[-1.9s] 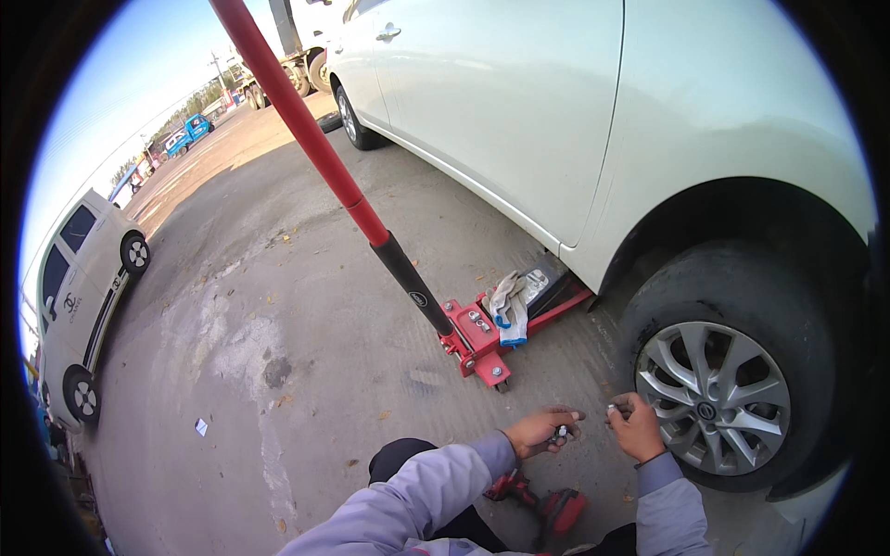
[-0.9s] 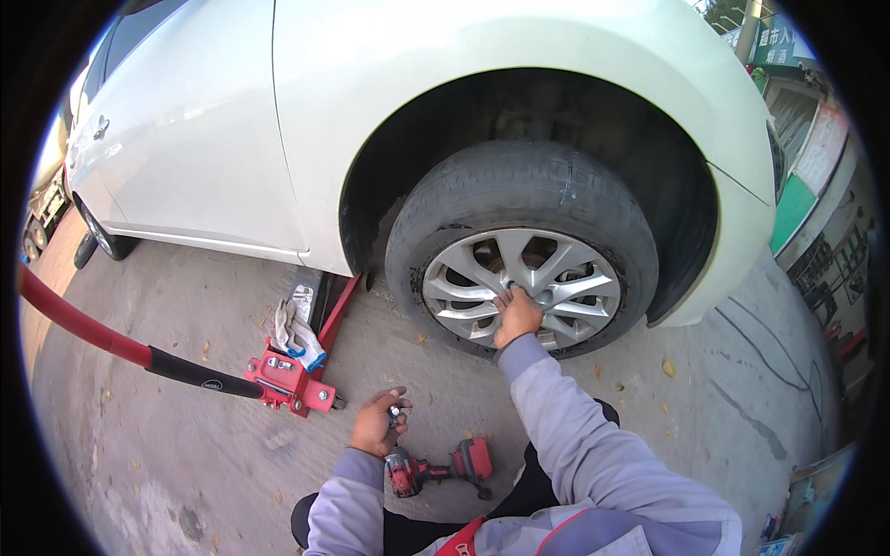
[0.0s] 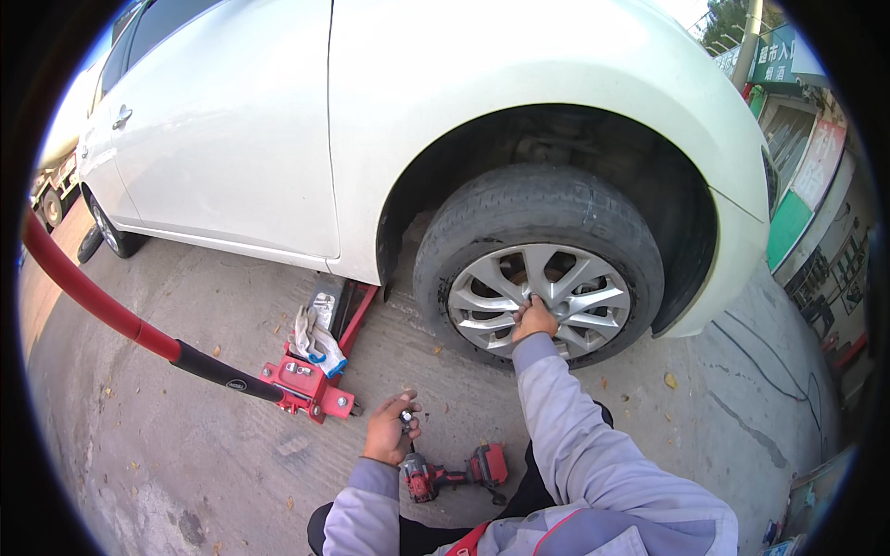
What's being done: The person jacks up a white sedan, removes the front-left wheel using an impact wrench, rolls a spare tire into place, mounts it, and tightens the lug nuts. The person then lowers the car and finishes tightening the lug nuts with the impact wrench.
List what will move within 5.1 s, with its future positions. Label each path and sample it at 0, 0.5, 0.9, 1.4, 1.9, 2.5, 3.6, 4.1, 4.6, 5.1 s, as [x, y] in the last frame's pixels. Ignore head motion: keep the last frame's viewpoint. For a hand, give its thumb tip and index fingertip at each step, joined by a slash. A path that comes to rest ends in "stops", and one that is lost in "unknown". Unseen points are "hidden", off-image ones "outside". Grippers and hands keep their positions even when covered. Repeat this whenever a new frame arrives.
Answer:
handful of chrome lug nuts: [407, 420] [417, 416] [423, 411] [422, 409] [422, 408] [418, 407] [431, 422] [454, 418] [422, 433] [429, 438]
chrome lug nut: hidden hidden hidden hidden hidden hidden [501, 356] [556, 333] [544, 326] [533, 325]
left hand: [406, 397]/[415, 394] [415, 394]/[423, 392] [417, 391]/[426, 389] [418, 388]/[426, 389] [419, 389]/[426, 388] [414, 390]/[421, 389] [429, 400]/[438, 400] [455, 398]/[464, 401] [422, 414]/[431, 415] [430, 419]/[436, 420]
right hand: [535, 294]/[529, 297] [539, 291]/[535, 292] [543, 287]/[540, 291] [544, 288]/[539, 293] [543, 286]/[537, 293] [539, 288]/[534, 294] [496, 354]/[500, 352] [558, 334]/[559, 334] [547, 323]/[549, 324] [536, 321]/[533, 325]

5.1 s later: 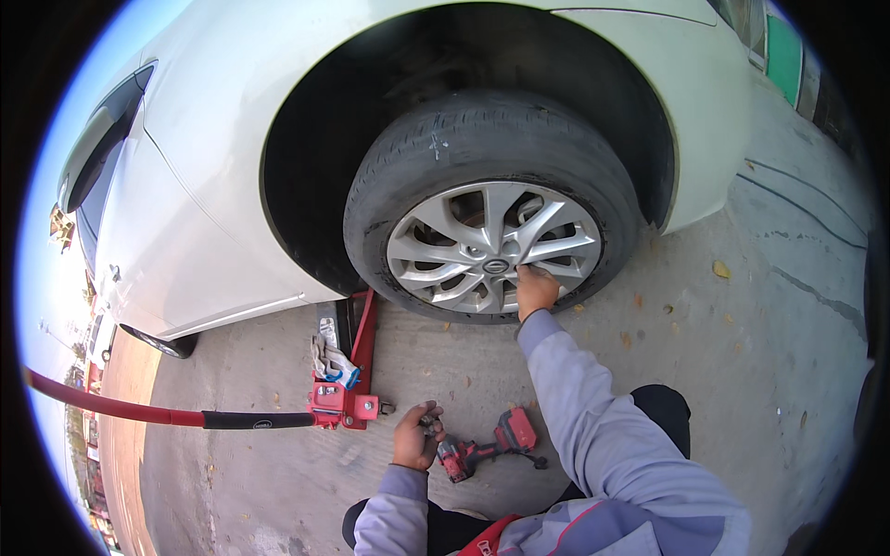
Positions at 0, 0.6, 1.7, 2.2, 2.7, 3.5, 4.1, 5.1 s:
right hand: [520, 264]/[521, 268] [523, 262]/[519, 274] [524, 263]/[528, 273] [523, 263]/[530, 270] [522, 265]/[528, 272] [524, 265]/[531, 270] [518, 269]/[522, 278] [426, 375]/[433, 366]

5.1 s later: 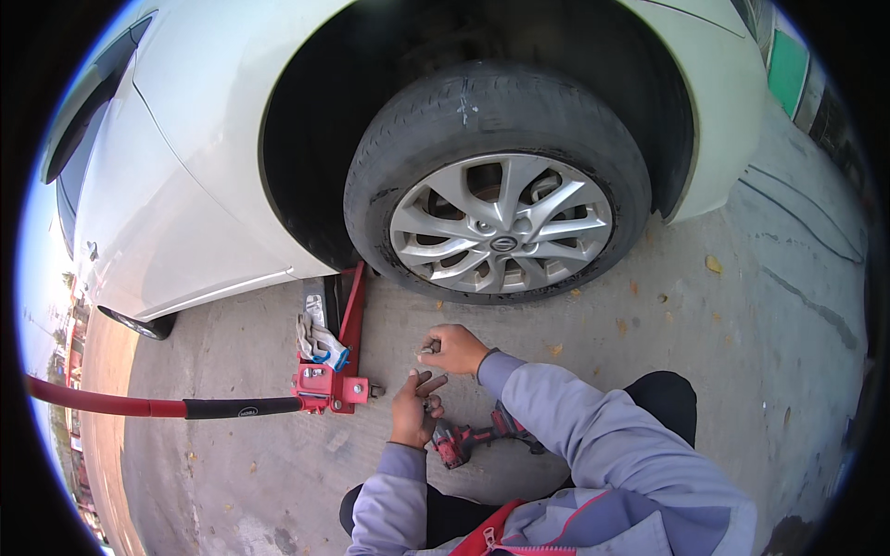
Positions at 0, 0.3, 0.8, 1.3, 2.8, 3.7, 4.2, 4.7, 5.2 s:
handful of chrome lug nuts: [428, 406] [424, 402] [373, 417] [331, 431] [338, 431] stops
chrome lug nut: [426, 352] [477, 289] [501, 262] stops
left hand: [415, 372]/[432, 373] [416, 378]/[430, 379] [360, 397]/[373, 398] [316, 411]/[326, 412] [324, 410]/[336, 413] stops
right hand: [424, 357]/[430, 347] [474, 287]/[477, 292] [501, 262]/[500, 266] [494, 258]/[492, 261] stops

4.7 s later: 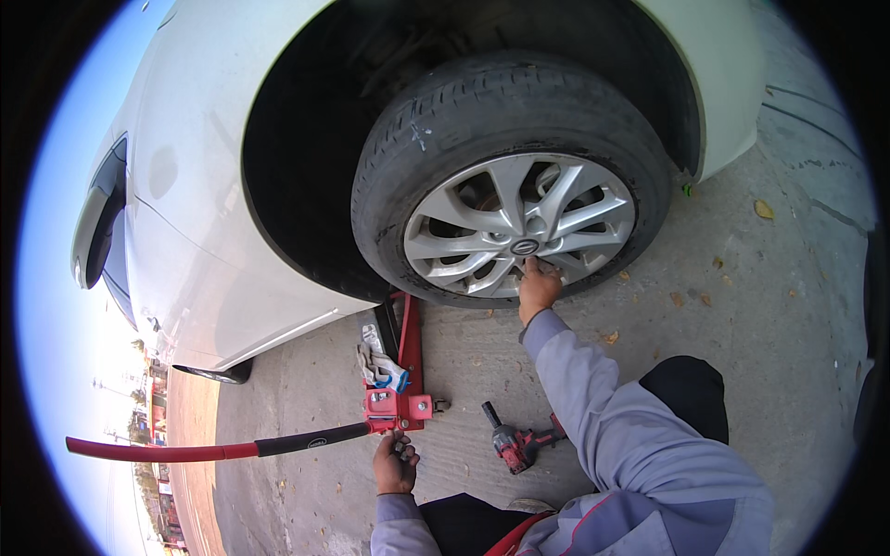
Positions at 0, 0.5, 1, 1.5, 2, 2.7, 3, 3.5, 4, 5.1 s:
handful of chrome lug nuts: [402, 450] [401, 450] [402, 448] [403, 450] [403, 448] [409, 448] [428, 432] [469, 401] [477, 381] [470, 381]
chrome lug nut: hidden hidden hidden hidden hidden hidden hidden [466, 369] [534, 239] [546, 218]
left hand: [387, 433]/[399, 434] [389, 433]/[400, 433] [390, 432]/[402, 434] [391, 432]/[402, 433] [391, 431]/[403, 432] [402, 434]/[406, 428] [417, 407]/[428, 403] [453, 370]/[472, 371] [471, 377]/[482, 359] [468, 381]/[475, 366]
right hand: [529, 255]/[527, 258] [528, 257]/[527, 261] [530, 255]/[527, 265] [529, 254]/[528, 261] [530, 255]/[528, 262] [534, 258]/[522, 266] [451, 348]/[455, 346] [466, 374]/[470, 360] [535, 235]/[540, 232] [547, 214]/[542, 221]

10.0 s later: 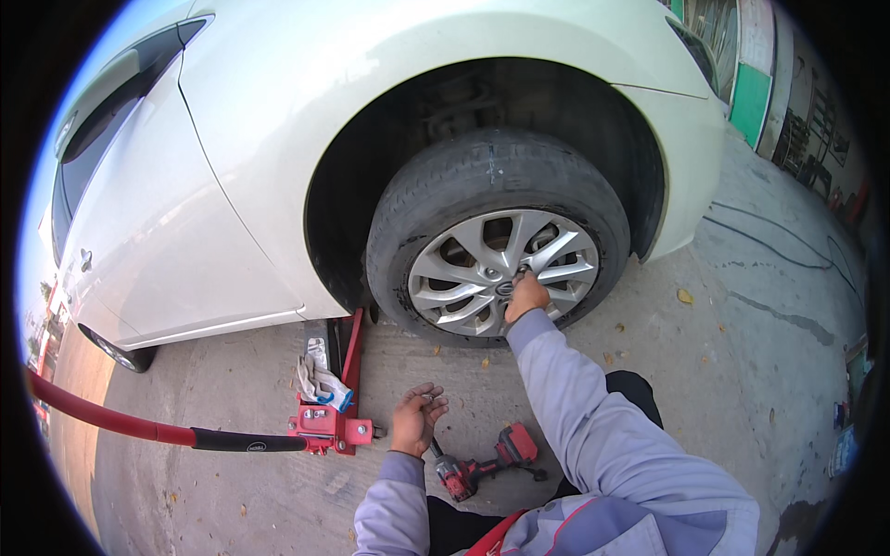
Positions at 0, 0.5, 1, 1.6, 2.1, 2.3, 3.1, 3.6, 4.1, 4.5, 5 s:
chrome lug nut: hidden [443, 393] [465, 351] [481, 297] stops
left hand: [426, 397]/[431, 385] [434, 393]/[442, 385] [430, 394]/[430, 390] [415, 419]/[419, 419] [416, 421]/[420, 419] [417, 420]/[421, 419] [420, 419]/[424, 418] [421, 419]/[424, 418] [420, 420]/[424, 419] [418, 410]/[421, 408] [407, 410]/[411, 408]
right hand: [526, 268]/[521, 272] [442, 406]/[435, 388] [461, 349]/[464, 354] [481, 296]/[477, 296] [484, 292]/[481, 296] [483, 293]/[480, 297] [483, 296]/[477, 299] [482, 293]/[478, 298] [483, 295]/[478, 299] [457, 454]/[459, 441] [476, 478]/[463, 460]

